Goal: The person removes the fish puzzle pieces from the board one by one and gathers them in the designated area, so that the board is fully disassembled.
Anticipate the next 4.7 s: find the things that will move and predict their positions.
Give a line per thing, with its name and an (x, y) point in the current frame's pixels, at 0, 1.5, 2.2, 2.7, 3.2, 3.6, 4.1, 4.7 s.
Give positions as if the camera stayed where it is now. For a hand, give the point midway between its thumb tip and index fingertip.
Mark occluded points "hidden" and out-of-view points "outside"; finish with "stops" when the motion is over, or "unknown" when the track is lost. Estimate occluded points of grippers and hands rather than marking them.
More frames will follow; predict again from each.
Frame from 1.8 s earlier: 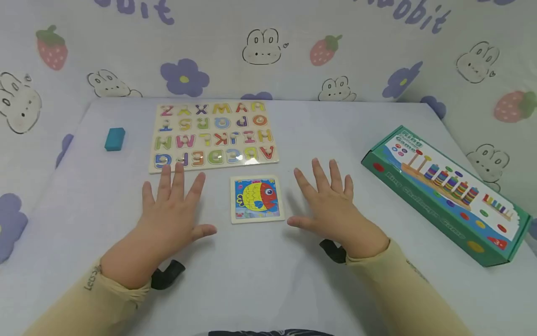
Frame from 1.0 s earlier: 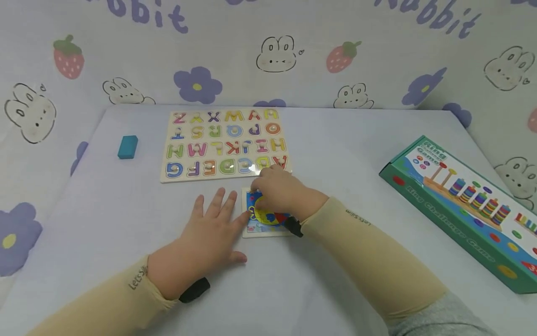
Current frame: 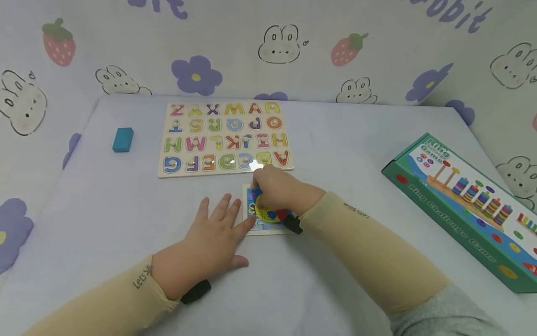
blue corner puzzle piece with pink spot: (254, 194) (311, 193) hidden hidden hidden hidden hidden (311, 192)
yellow and blue top fin puzzle piece: (270, 194) (270, 194) (270, 194) (265, 194) (265, 194) (267, 193) (269, 193) (333, 190)
right hand: (262, 196) (315, 192) (283, 200) (272, 193) (274, 193) (272, 192) (275, 186) (338, 184)

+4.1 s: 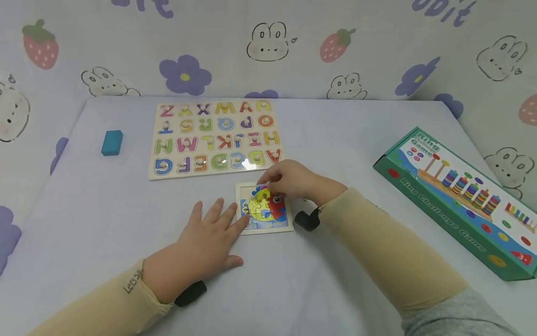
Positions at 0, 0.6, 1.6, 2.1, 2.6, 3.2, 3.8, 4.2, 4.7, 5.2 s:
yellow and blue top fin puzzle piece: (263, 192) (326, 187) (323, 190) hidden hidden hidden (324, 190) stops
red and blue fish eye puzzle piece: (277, 197) (277, 197) (277, 197) (277, 197) (276, 193) (275, 190) (341, 184) (340, 188) stops
right hand: (268, 185) (331, 181) (321, 180) (281, 191) (281, 191) (279, 188) (341, 178) (341, 183) (299, 190) (258, 203)

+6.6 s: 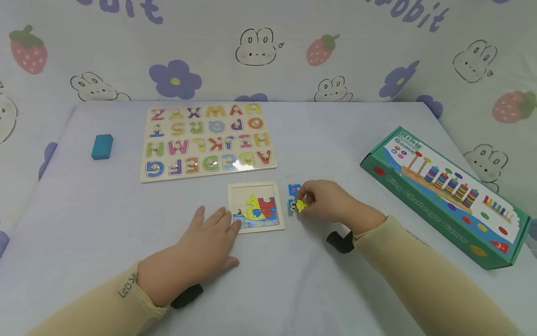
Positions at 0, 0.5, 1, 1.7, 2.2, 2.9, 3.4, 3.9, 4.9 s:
yellow fish body puzzle piece: (254, 205) (254, 205) (254, 205) (253, 203) (253, 202) (306, 197) (318, 205) stops
right hand: (301, 204) (302, 205) (262, 203) (262, 205) (262, 205) (311, 202) (321, 207) (314, 199) (273, 206)

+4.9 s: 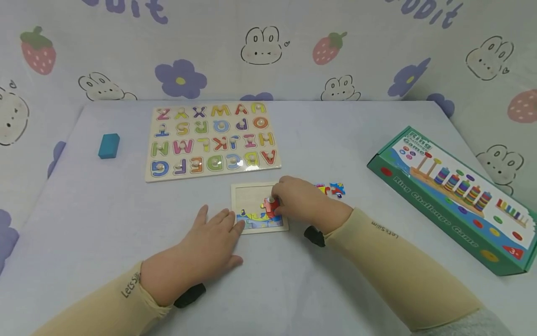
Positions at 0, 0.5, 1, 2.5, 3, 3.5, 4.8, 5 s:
red fish mouth puzzle piece: (271, 206) (272, 206) (275, 198) (345, 207) stops
light blue corner puzzle piece with small pink fish: (247, 223) (247, 223) (247, 223) (247, 223) (242, 220) (243, 222) (300, 234) (303, 234)
left hand: (250, 234) (251, 234) (251, 234) (250, 234) (244, 240) (243, 244) (245, 238) (245, 239)
right hand: (278, 206) (279, 205) (285, 200) (279, 212) (254, 218) (253, 220) (303, 221) (304, 223)

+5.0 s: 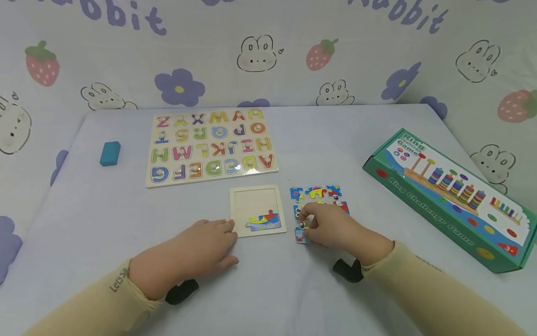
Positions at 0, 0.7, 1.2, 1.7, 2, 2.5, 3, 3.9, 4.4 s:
yellow and light blue fish belly puzzle piece: (257, 223) (257, 223) (255, 223) (257, 224) (297, 223) (325, 230) (324, 230) hidden hidden
right hand: (302, 225) (290, 222) (264, 219) (268, 215) (303, 210) (328, 223) (325, 220) (280, 220) (280, 219)

